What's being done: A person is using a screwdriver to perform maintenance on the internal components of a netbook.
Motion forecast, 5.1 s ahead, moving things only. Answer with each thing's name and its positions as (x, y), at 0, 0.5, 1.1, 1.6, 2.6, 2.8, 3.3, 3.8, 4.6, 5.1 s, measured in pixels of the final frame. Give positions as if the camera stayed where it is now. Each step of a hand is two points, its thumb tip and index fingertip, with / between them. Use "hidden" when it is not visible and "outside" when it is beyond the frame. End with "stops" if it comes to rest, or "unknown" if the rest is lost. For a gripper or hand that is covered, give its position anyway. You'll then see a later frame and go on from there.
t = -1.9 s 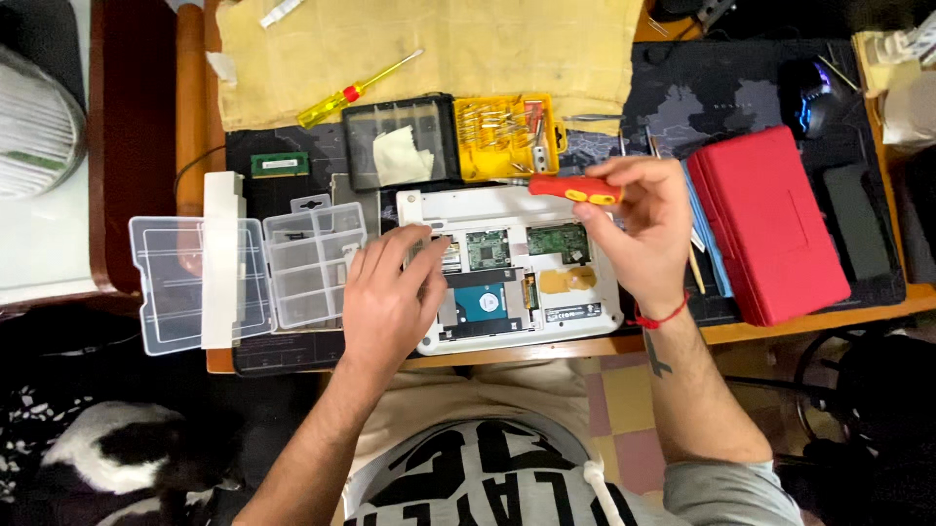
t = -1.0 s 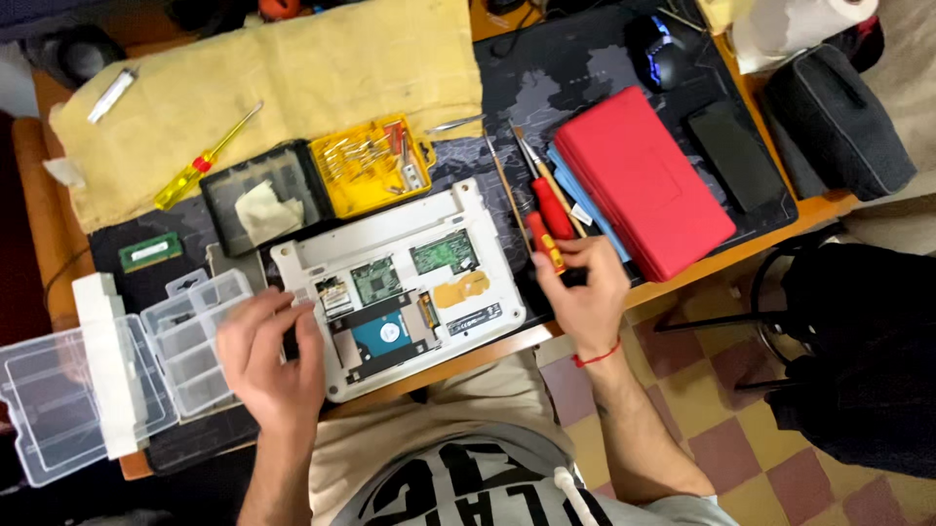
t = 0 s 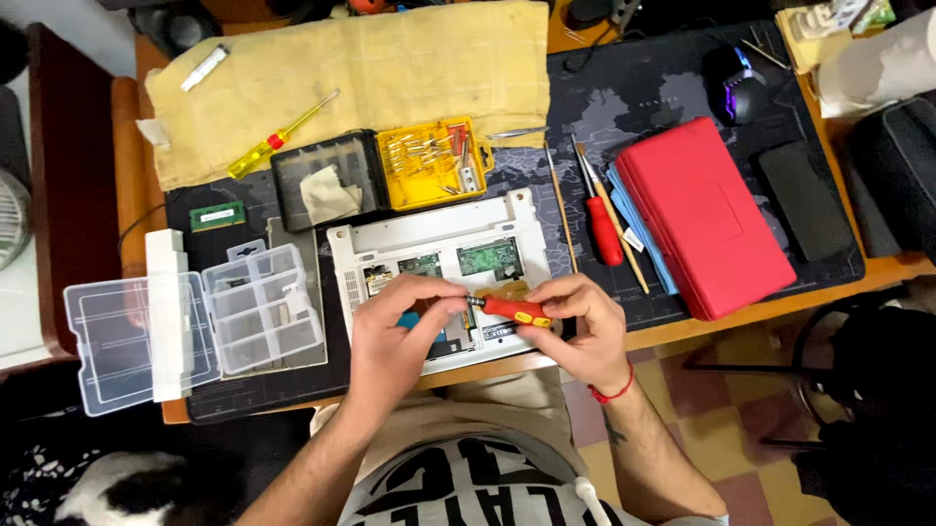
red and yellow screwdriver handle: (513, 310) (495, 274) (540, 237) stops
small metal screwdriver bit: (462, 298) (443, 255) hidden hidden hidden hidden hidden hidden hidden hidden
left hand: (463, 301)/(462, 286) (434, 249)/(438, 241) (393, 184)/(403, 180) (414, 196)/(411, 201) (419, 197)/(419, 200) (422, 202)/(426, 197) (405, 170)/(413, 167) (396, 157)/(402, 154) (418, 160)/(421, 164) (426, 163)/(428, 165)
right hand: (513, 329)/(544, 317) (489, 279)/(483, 257) (533, 244)/(537, 222) (535, 243)/(540, 225) stops

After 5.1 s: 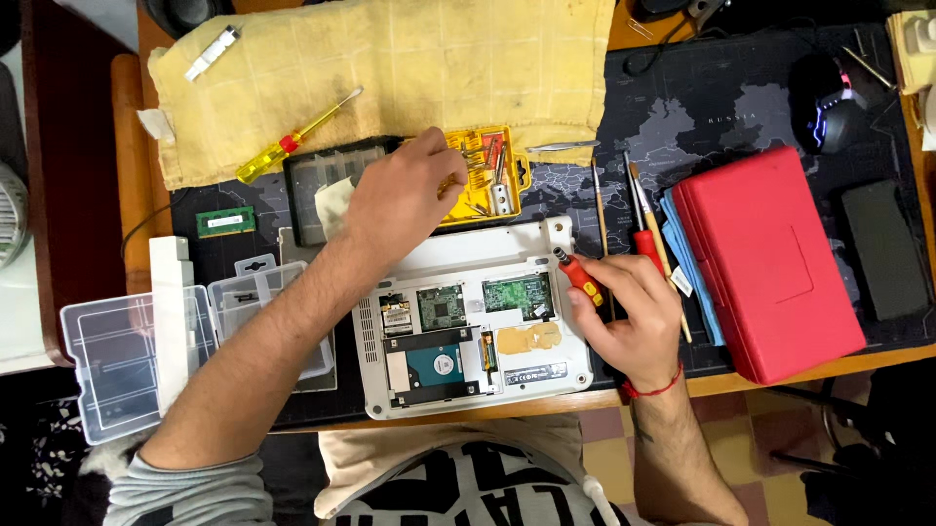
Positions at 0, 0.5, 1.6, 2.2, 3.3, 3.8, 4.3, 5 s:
left hand: (453, 181)/(455, 185) (458, 175)/(454, 189) (454, 184)/(454, 186) (455, 182)/(457, 189) (502, 285)/(512, 279) (465, 200)/(471, 193) (456, 174)/(447, 196) (452, 177)/(454, 194)

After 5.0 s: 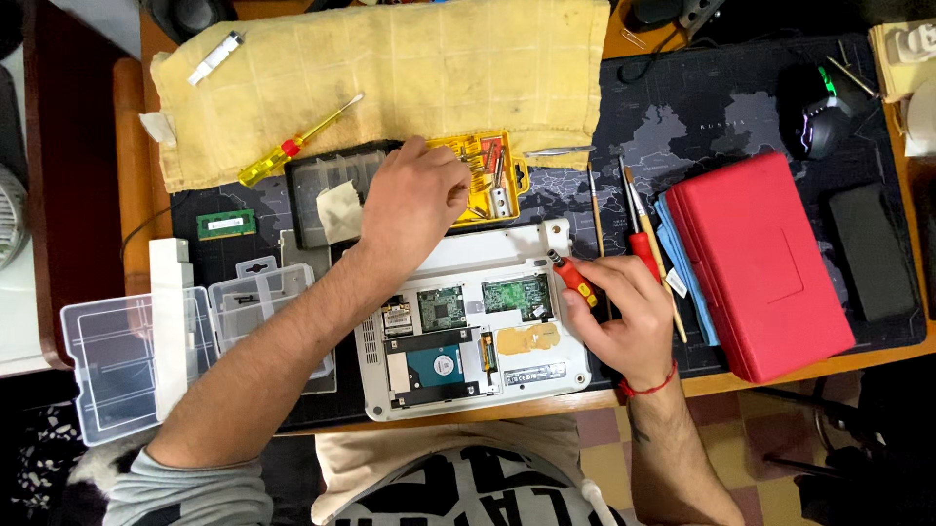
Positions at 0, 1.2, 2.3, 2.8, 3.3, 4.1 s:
left hand: (452, 181)/(454, 197) (488, 200)/(466, 202) (499, 204)/(487, 208) (487, 212)/(474, 201) (482, 214)/(489, 213) (502, 263)/(506, 252)

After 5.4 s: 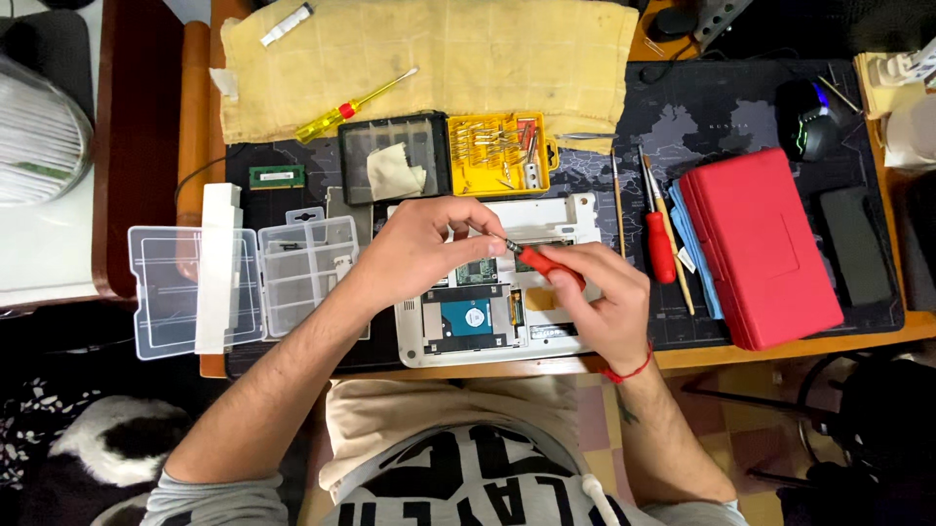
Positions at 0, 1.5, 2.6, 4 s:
red and yellow screwdriver handle: (548, 267) (525, 302) (600, 255) (628, 269)
small metal screwdriver bit: (505, 243) (486, 281) hidden hidden
left hand: (497, 244)/(501, 237) (485, 287)/(490, 273) (480, 168)/(476, 171) (399, 266)/(414, 256)
right hand: (553, 265)/(543, 251) (516, 312)/(513, 286) (592, 258)/(596, 240) (631, 272)/(639, 257)

